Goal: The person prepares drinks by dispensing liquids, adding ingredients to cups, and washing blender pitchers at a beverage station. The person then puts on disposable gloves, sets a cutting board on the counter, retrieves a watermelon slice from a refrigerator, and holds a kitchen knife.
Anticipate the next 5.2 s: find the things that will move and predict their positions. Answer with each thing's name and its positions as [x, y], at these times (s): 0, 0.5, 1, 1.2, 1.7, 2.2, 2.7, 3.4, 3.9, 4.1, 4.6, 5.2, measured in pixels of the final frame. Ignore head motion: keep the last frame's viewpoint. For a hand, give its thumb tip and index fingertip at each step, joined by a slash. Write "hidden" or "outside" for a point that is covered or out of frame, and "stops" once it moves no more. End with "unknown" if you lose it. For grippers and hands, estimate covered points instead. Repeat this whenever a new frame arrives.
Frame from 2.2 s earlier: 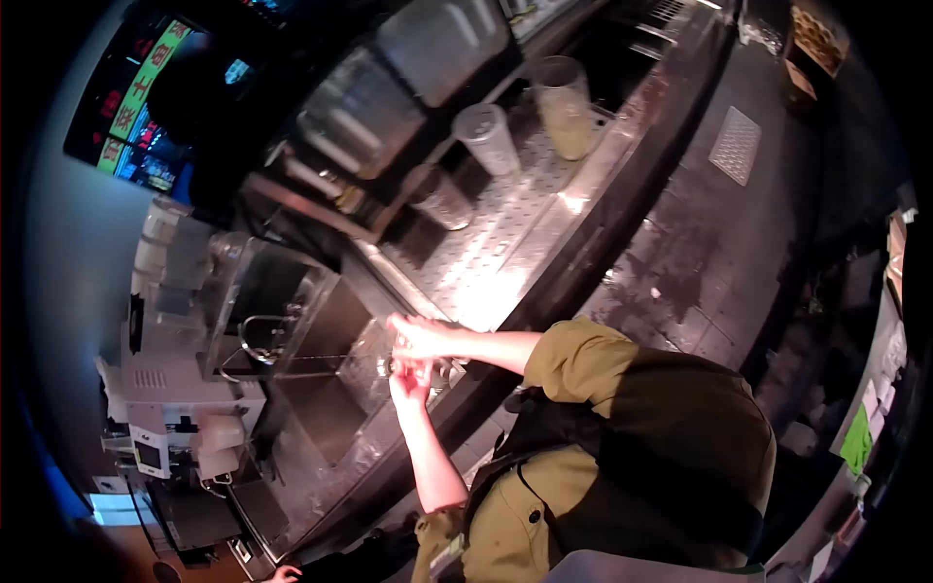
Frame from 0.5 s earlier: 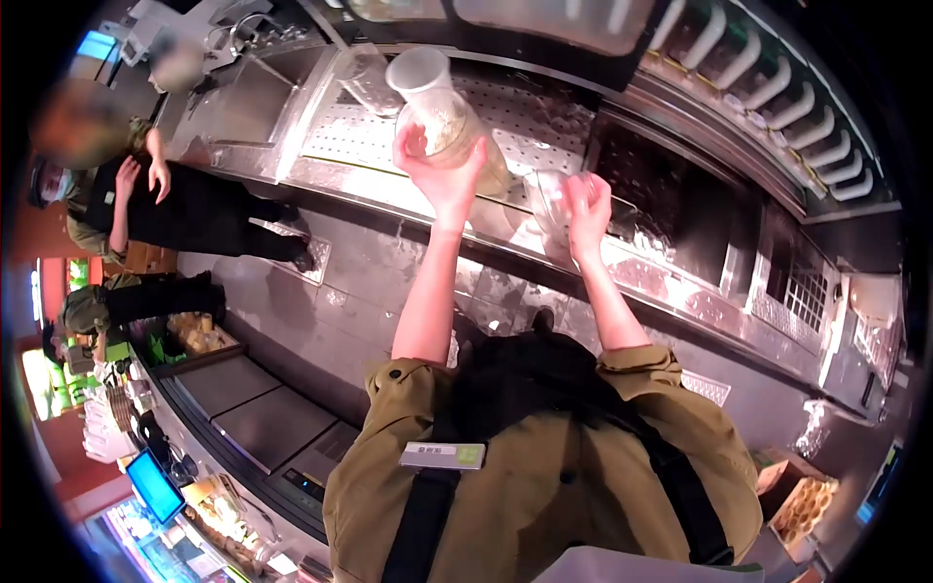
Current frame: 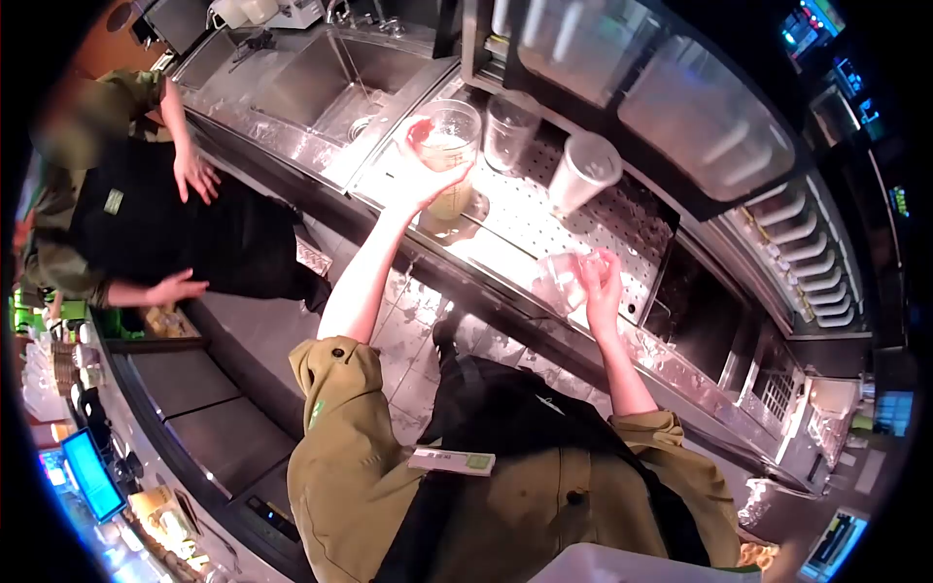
clear graduated shaker cup: [446, 157] [429, 130] [415, 136] [422, 138] [426, 136] [434, 140] [432, 138] [434, 133] [416, 133] [425, 138] [442, 134] [336, 113]
clear domed shaker lid: [563, 281] [485, 149] [416, 77] [419, 79] [420, 86] [430, 86] [430, 88] [432, 86] [430, 88] [429, 89] [448, 85] [400, 233]
small clear shaker cap: hidden hidden hidden hidden hidden [432, 71] [431, 72] [431, 70] [441, 68] [445, 68] [452, 66] [433, 288]
left hand: [467, 166]/[419, 121] [413, 157]/[390, 93] [394, 90]/[384, 50] [438, 108]/[398, 40] [437, 106]/[423, 57] [455, 102]/[426, 62] [456, 97]/[417, 60] [455, 98]/[405, 50] [374, 161]/[383, 161] [389, 188]/[395, 187] [420, 163]/[449, 173] [270, 79]/[328, 59]
right hand: [585, 265]/[594, 253] [499, 127]/[522, 111] [392, 79]/[425, 46] [395, 85]/[427, 54] [395, 83]/[417, 62] [443, 58]/[469, 38] [432, 187]/[456, 165] [438, 177]/[461, 162] [399, 70]/[420, 42] [420, 60]/[431, 39] [395, 57]/[415, 63] [413, 295]/[413, 147]

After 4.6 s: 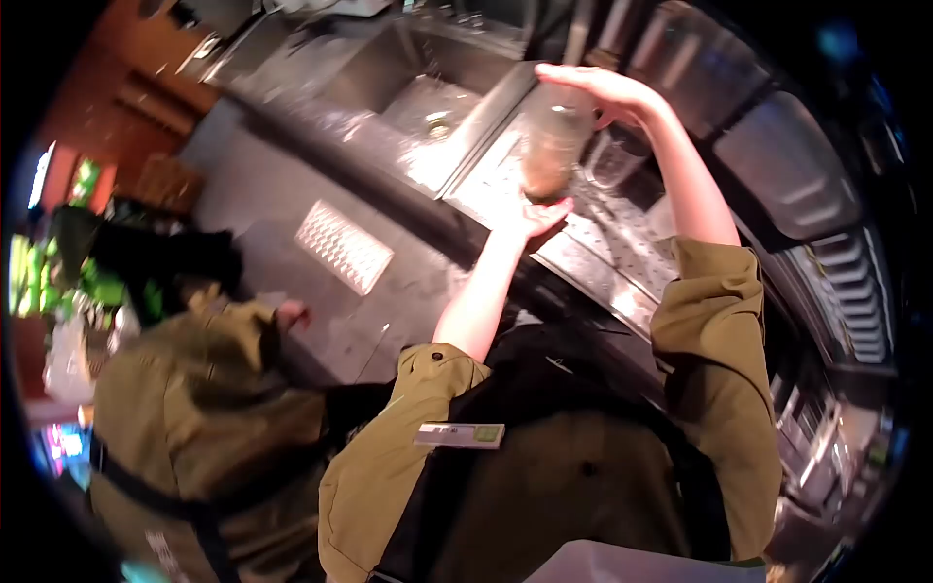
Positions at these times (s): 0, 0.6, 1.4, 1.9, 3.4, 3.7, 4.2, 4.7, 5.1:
clear graduated shaker cup: [553, 152] [505, 146] [529, 135] [535, 134] [544, 223] [578, 230] [576, 233] [639, 249] [628, 296]
clear domed shaker lid: [566, 102] [591, 298] [610, 252] [613, 252] [623, 337] [631, 316] [623, 348] [666, 215] [665, 250]
small clear shaker cap: [571, 83] [620, 363] [652, 295] [655, 304] [666, 378] [667, 353] [659, 392] [711, 198] [809, 243]
left hand: [520, 175]/[545, 186] [412, 82]/[473, 66] [411, 74]/[409, 52] [444, 47]/[480, 24] [426, 166]/[482, 119] [519, 168]/[531, 141] [507, 154]/[535, 138] [636, 285]/[602, 191] [621, 332]/[642, 250]
right hand: [543, 75]/[543, 78] [602, 362]/[638, 229] [630, 392]/[660, 324] [650, 242]/[666, 168] [638, 367]/[679, 285] [646, 369]/[670, 261] [662, 356]/[681, 268] [698, 194]/[675, 197] [779, 248]/[797, 204]

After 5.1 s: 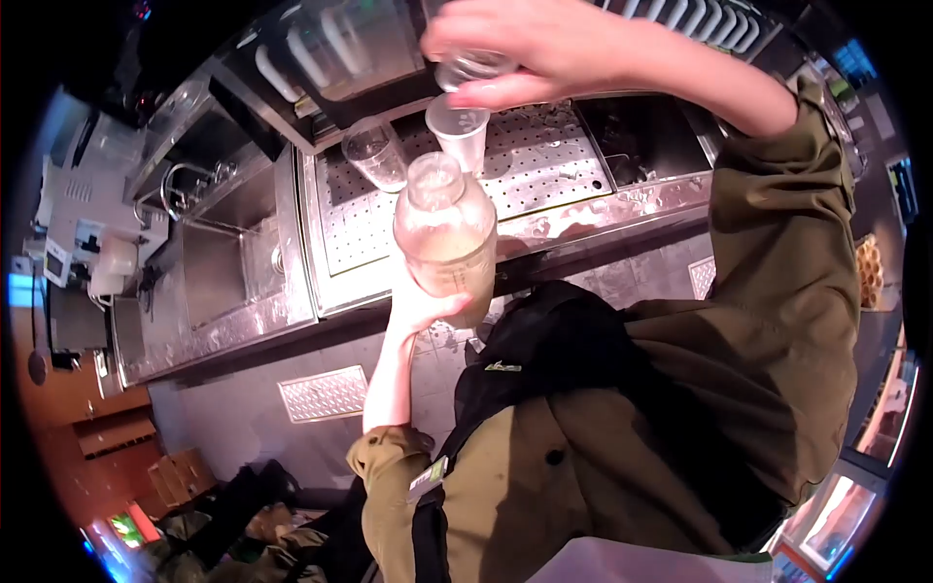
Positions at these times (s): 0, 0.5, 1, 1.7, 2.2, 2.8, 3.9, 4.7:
clear graduated shaker cup: [452, 265] [460, 204] [442, 161] [412, 166] [414, 157] [414, 154] [407, 181] [440, 535]
clear domed shaker lid: [440, 201] [429, 133] [452, 69] [457, 76] [452, 82] [455, 77] [357, 124] [387, 533]
small clear shaker cap: [474, 64] [529, 138] [548, 167] [548, 167] [548, 167] [548, 167] hidden hidden
frosted plastic drink cup: [459, 131] [459, 131] [459, 131] [459, 131] [459, 131] [459, 131] [459, 131] [403, 327]
left hand: [469, 299]/[433, 218] [475, 211]/[403, 158] [454, 165]/[399, 104] [444, 151]/[410, 99] [443, 148]/[409, 98] [442, 143]/[408, 92] [427, 185]/[313, 158] [450, 526]/[391, 548]
right hand: [468, 103]/[436, 51] [486, 125]/[466, 89] [451, 40]/[434, 50] [463, 51]/[446, 59] [458, 52]/[443, 63] [463, 51]/[445, 59] [451, 109]/[406, 66] [416, 326]/[325, 327]

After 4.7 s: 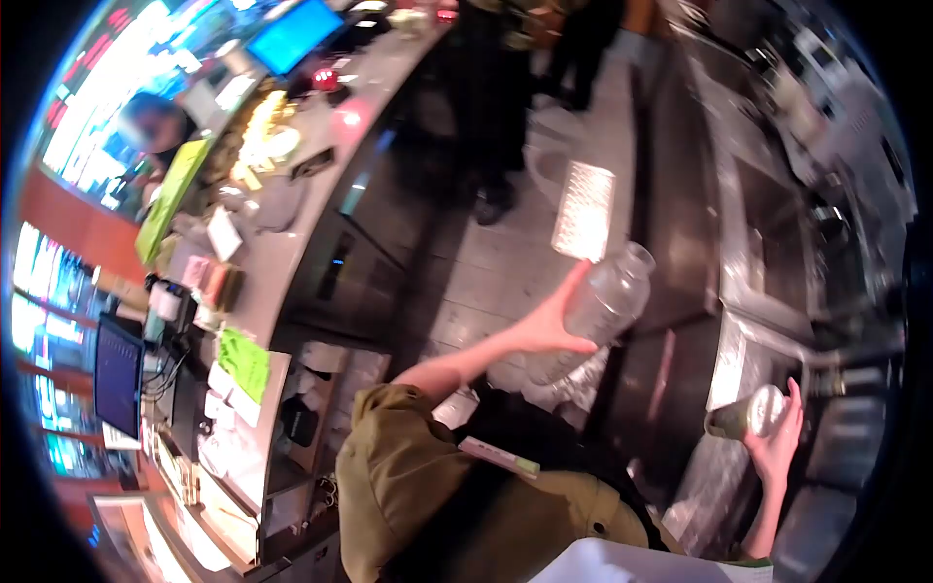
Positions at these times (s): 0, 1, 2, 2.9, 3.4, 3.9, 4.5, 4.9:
clear graduated shaker cup: [580, 329] [379, 167] [490, 116] [773, 234] [760, 242] [754, 194] [765, 226] [763, 234]
clear domed shaker lid: [621, 283] [352, 125] [497, 75] [816, 261] [788, 250] [760, 239] [791, 252] [785, 359]
frosted plastic drink cup: [746, 415] [363, 50] hidden hidden hidden hidden hidden hidden
left hand: [595, 353]/[584, 260] [372, 132]/[330, 138] [485, 98]/[471, 70] [784, 228]/[801, 211] [776, 229]/[790, 217] [767, 198]/[781, 175] [770, 219]/[792, 211] [780, 239]/[788, 213]
right hand: [753, 432]/[794, 382] [362, 49]/[356, 26] [516, 39]/[516, 40] [803, 260]/[814, 259] [810, 273]/[816, 276] [763, 255]/[760, 251] [790, 244]/[796, 259] [775, 406]/[761, 424]

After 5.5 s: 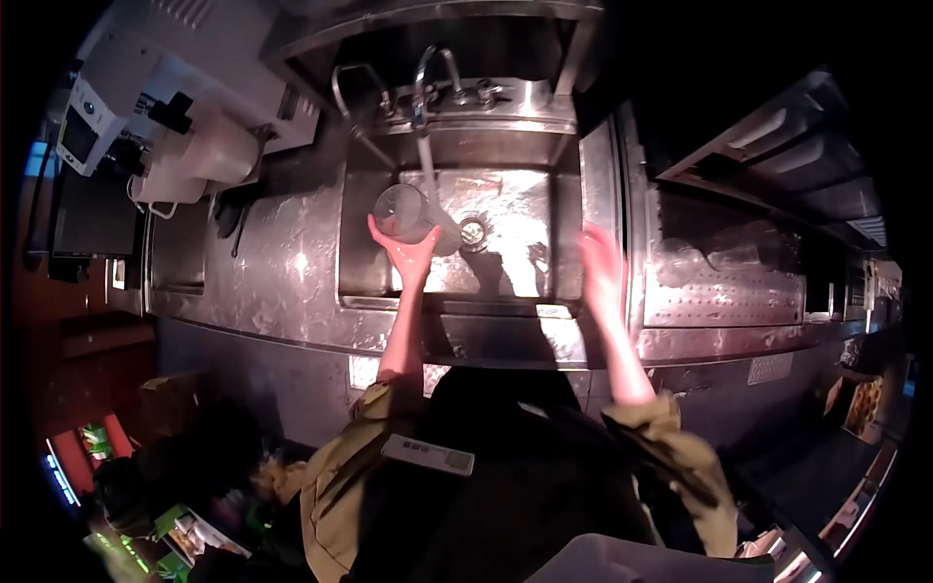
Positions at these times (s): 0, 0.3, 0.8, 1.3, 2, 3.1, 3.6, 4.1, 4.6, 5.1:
clear graduated shaker cup: [413, 219] [405, 237] [450, 224] [600, 205] [687, 208] [687, 200] stops
clear domed shaker lid: hidden hidden hidden [685, 274] [727, 191] [732, 184] stops
small clear shaker cap: [536, 245] [445, 218] hidden hidden hidden [756, 179] stops
clear square blender pitcher: hidden hidden hidden hidden hidden outside [721, 110] [765, 445] [862, 397] [889, 326]
left hand: [436, 228]/[371, 218] [414, 257]/[355, 222] [421, 208]/[439, 210] [601, 199]/[617, 226] [564, 228]/[571, 226] outside unknown
right hand: [582, 242]/[589, 224] [441, 200]/[433, 207] [453, 123]/[483, 118] [684, 264]/[707, 257] [736, 179]/[766, 177] [549, 175]/[546, 152] [620, 283]/[616, 253] [744, 449]/[745, 432] [779, 439]/[775, 438] [869, 387]/[871, 383]

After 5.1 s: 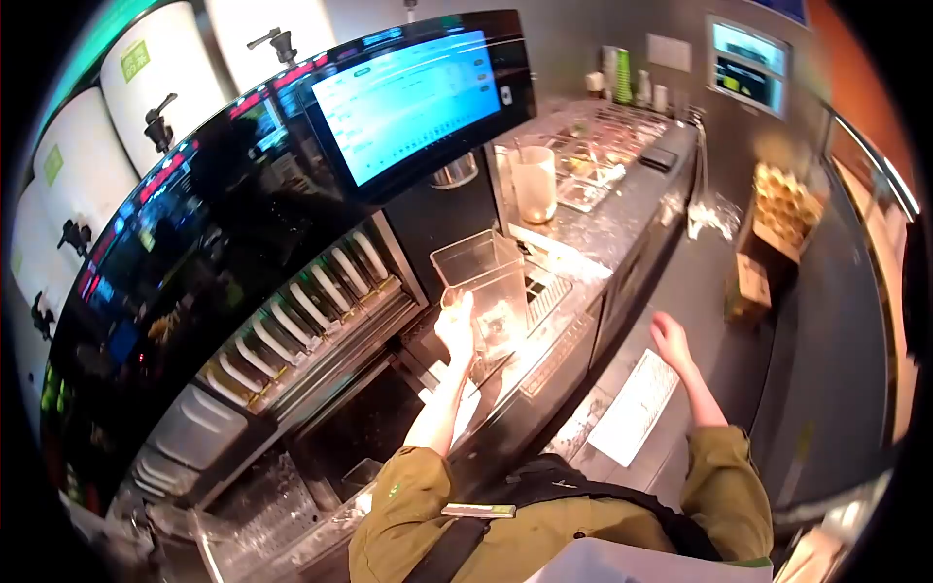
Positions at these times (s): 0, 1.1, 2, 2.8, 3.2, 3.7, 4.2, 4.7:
clear square blender pitcher: [485, 291] [481, 238] hidden hidden hidden hidden hidden hidden
clear square blender pitcher: [97, 486] [97, 486] [97, 486] [97, 486] [100, 499] [171, 562] [178, 554] [200, 552]
black square blender lid: [74, 480] [74, 480] [74, 480] [74, 480] [74, 480] outside outside outside
left hand: [469, 298]/[463, 320] [486, 259]/[449, 273] outside unknown
right hand: [654, 328]/[655, 315] [478, 115]/[482, 104] [361, 545]/[352, 530] [99, 506]/[96, 493] [93, 496]/[95, 493] [167, 562]/[167, 558] [178, 567]/[177, 564] [168, 510]/[163, 502]

